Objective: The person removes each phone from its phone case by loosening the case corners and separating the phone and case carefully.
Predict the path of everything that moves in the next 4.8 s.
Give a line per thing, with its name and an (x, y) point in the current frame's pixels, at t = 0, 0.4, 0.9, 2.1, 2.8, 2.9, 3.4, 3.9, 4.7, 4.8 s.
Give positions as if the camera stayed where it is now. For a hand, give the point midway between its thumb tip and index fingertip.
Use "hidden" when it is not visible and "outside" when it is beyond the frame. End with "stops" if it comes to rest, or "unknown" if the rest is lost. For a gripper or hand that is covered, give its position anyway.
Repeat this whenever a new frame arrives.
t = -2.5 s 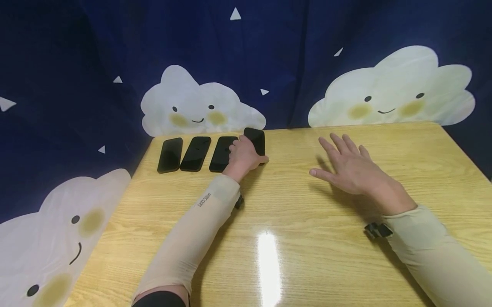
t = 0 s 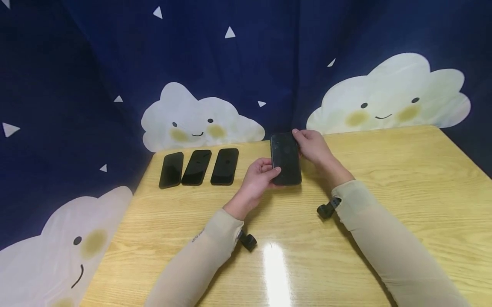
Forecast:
smartphone with pink-red edges: (286, 159) (287, 158) (288, 159) (254, 142) (253, 145) (251, 143) (253, 142) (254, 140) (257, 141) (258, 141)
black phone case: (286, 159) (287, 159) (288, 160) (254, 142) (254, 146) (252, 144) (255, 142) (254, 140) (257, 142) (258, 142)
left hand: (281, 166) (282, 167) (283, 166) (253, 148) (251, 148) (249, 147) (251, 147) stops
right hand: (296, 137) (294, 135) (295, 136) (271, 157) (268, 157) (267, 158) (264, 159) (270, 156) (275, 161) (276, 162)

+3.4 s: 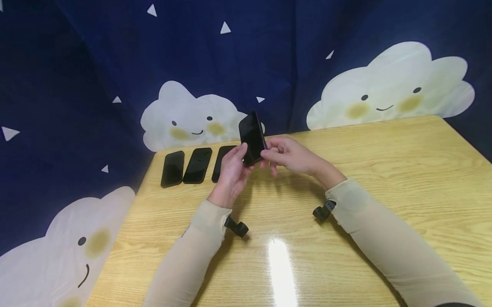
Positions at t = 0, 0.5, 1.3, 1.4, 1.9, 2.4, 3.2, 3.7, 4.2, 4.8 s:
smartphone with pink-red edges: (252, 138) (252, 136) (256, 137) (258, 138) (269, 143) (276, 147) (277, 147) (267, 145) (272, 139) (314, 134)
black phone case: (254, 139) (253, 137) (257, 138) (258, 139) (267, 143) (272, 147) (272, 147) (266, 145) stops
left hand: (250, 144) (249, 140) (251, 141) (252, 141) (261, 144) (265, 146) (266, 146) (259, 145) stops
right hand: (263, 155) (269, 152) (275, 157) (276, 158) (285, 139) (292, 130) (291, 128) (278, 145) (288, 134) (342, 121)

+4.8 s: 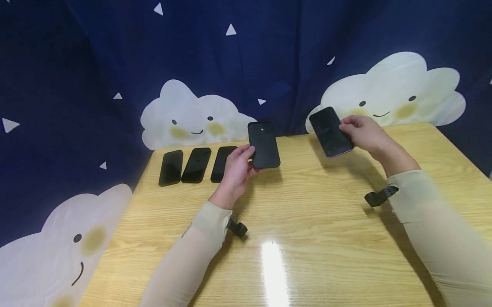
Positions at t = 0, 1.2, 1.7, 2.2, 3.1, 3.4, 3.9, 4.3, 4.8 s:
smartphone with pink-red edges: (331, 131) (408, 140) (406, 142) (402, 140) (413, 142) stops
black phone case: (264, 145) (266, 147) (267, 148) (267, 148) (268, 148) (267, 147) (266, 150) (264, 156) (264, 160)
left hand: (257, 145) (258, 147) (259, 148) (259, 148) (260, 147) (260, 146) (258, 149) (256, 154) (255, 158)
right hand: (341, 125) (423, 131) (415, 140) (408, 146) (376, 128) (355, 134) (325, 152) (308, 169) (304, 179)

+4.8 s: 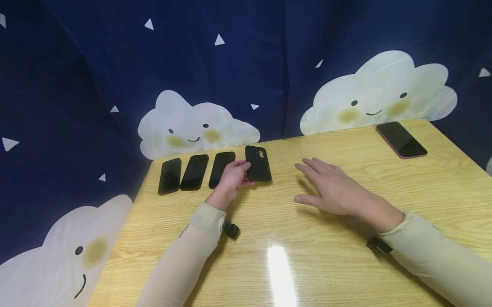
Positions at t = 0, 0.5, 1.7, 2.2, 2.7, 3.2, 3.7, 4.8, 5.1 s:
dark smartphone with smudged screen: (220, 168) (220, 168) (220, 168) (227, 166) (227, 168) (227, 165) (243, 157) (279, 159) (283, 161)
black phone case: (220, 169) (220, 169) (220, 169) (227, 167) (227, 168) (227, 166) (243, 158) (278, 160) (283, 162)
left hand: (251, 162) (250, 166) (232, 162) (228, 165) (226, 162) (225, 161) (237, 152) (272, 155) (276, 157)

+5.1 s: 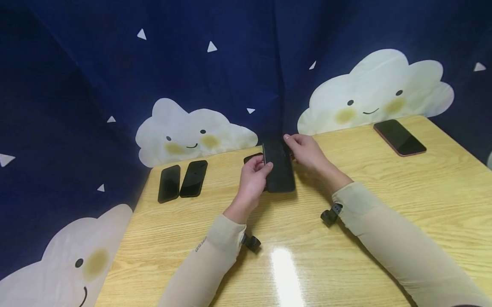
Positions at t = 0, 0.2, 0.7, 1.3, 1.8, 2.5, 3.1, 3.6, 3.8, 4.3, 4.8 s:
right hand: (287, 141) (288, 142) (289, 142) (289, 140) (288, 139) (286, 136) (286, 136) (287, 138) (286, 137) (282, 150) (291, 181)

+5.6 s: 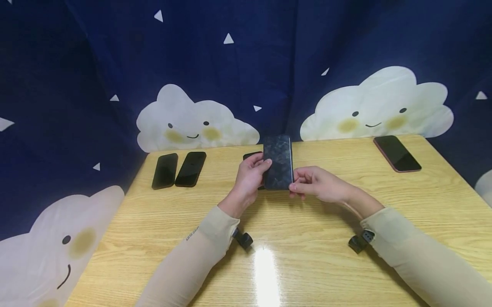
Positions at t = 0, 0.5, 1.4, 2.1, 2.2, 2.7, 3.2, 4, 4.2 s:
right hand: (296, 188) (295, 187) (298, 187) (301, 164) (302, 154) (302, 144) (301, 145) (299, 147) (296, 148)

